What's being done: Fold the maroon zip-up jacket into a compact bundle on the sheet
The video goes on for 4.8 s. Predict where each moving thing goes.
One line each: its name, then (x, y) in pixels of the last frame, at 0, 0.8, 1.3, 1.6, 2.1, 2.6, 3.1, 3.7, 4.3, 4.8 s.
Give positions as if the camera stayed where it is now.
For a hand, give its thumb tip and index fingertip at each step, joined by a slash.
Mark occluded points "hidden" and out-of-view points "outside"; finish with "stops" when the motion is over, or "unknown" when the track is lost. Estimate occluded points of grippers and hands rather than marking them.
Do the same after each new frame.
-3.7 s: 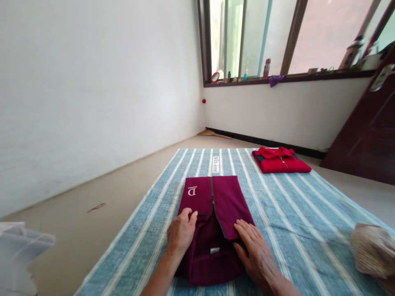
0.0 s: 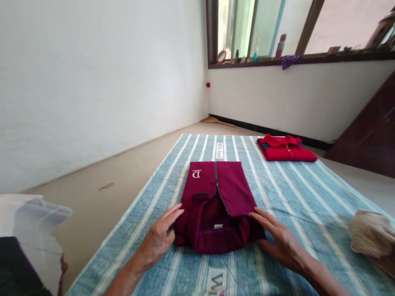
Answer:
maroon zip-up jacket: (218, 206) (218, 206) (218, 204) (219, 202) (218, 203) (218, 201) (215, 167) (215, 175) (217, 182) (216, 182)
left hand: (171, 229)/(185, 211) (169, 228)/(188, 214) (176, 224)/(187, 213) (177, 218)/(185, 209) (174, 225)/(187, 206) (178, 199)/(186, 194) (194, 116)/(194, 116) (209, 148)/(209, 144) (208, 166)/(210, 161) (194, 206)/(201, 197)
right hand: (266, 238)/(251, 215) (263, 224)/(250, 213) (263, 222)/(250, 214) (262, 218)/(251, 211) (264, 220)/(249, 209) (259, 199)/(247, 199) (240, 122)/(241, 122) (224, 145)/(224, 146) (232, 172)/(229, 172) (246, 211)/(237, 210)

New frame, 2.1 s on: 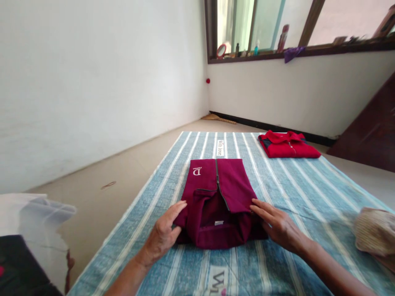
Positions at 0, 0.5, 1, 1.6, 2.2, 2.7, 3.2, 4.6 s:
maroon zip-up jacket: (218, 201) (218, 199) (215, 164) (215, 173) (217, 180) (216, 180) (213, 174) (212, 162)
left hand: (175, 223)/(187, 205) (177, 198)/(186, 193) (193, 113)/(193, 113) (209, 145)/(209, 141) (208, 164)/(210, 159) (194, 205)/(201, 195) (193, 168)/(194, 163) unknown
right hand: (265, 218)/(250, 207) (260, 197)/(248, 197) (240, 118)/(241, 119) (225, 142)/(225, 143) (233, 169)/(229, 169) (247, 209)/(238, 208) (227, 192)/(219, 192) (227, 162)/(227, 158)

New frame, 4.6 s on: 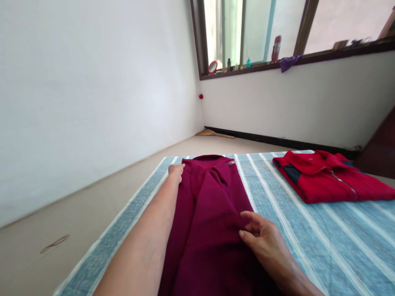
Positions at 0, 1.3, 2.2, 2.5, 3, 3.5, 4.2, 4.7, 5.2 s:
maroon zip-up jacket: (211, 222) (211, 226) (206, 232) (208, 236) (212, 256) (210, 245) (215, 234) (217, 230) (217, 229)
right hand: (242, 230)/(239, 214) (239, 243)/(230, 247) (237, 243)/(224, 235) (237, 235)/(230, 226) (239, 234)/(230, 233) (238, 233)/(231, 231) (213, 185)/(201, 184) (226, 186)/(220, 191) (227, 187)/(223, 188)

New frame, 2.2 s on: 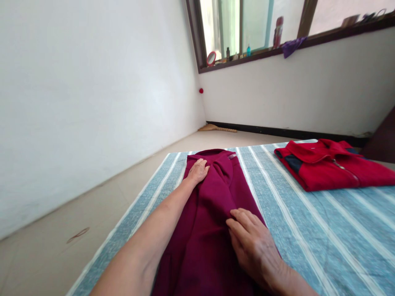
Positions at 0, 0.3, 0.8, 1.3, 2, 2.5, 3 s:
maroon zip-up jacket: (209, 220) (211, 223) (213, 240) (212, 230) (216, 221) (219, 218) (220, 218)
left hand: (211, 167)/(209, 164) (208, 166)/(209, 171) (199, 231)/(195, 223) (204, 216)/(198, 214) (215, 212)/(220, 199) (200, 167)/(201, 164) (206, 161)/(202, 157)
right hand: (236, 229)/(225, 222) (237, 221)/(230, 213) (238, 221)/(230, 220) (237, 219)/(231, 218) (214, 177)/(202, 177) (227, 178)/(221, 183) (227, 178)/(224, 180)

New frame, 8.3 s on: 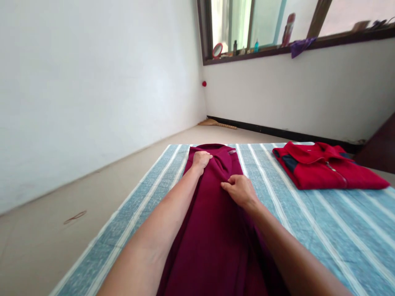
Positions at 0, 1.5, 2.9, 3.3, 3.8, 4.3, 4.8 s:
maroon zip-up jacket: (216, 218) (215, 231) outside outside outside outside (225, 290)
left hand: (214, 154)/(212, 152) (225, 180)/(225, 172) outside outside outside outside outside
right hand: (224, 183)/(228, 190) (228, 186)/(232, 191) outside outside outside outside outside

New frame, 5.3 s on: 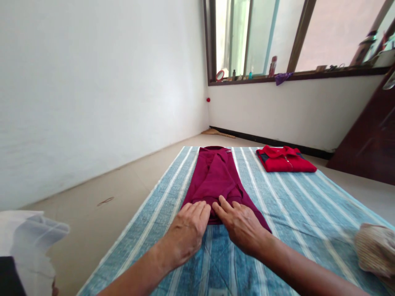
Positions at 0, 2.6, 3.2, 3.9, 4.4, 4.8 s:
maroon zip-up jacket: (220, 185) (215, 178) (215, 180) (215, 177) stops
left hand: (198, 225)/(211, 211) (195, 181)/(199, 183) unknown
right hand: (228, 218)/(214, 206) (216, 168)/(215, 170) (215, 171)/(216, 171) (220, 175)/(220, 175) (229, 172)/(225, 169) (243, 188)/(234, 176)

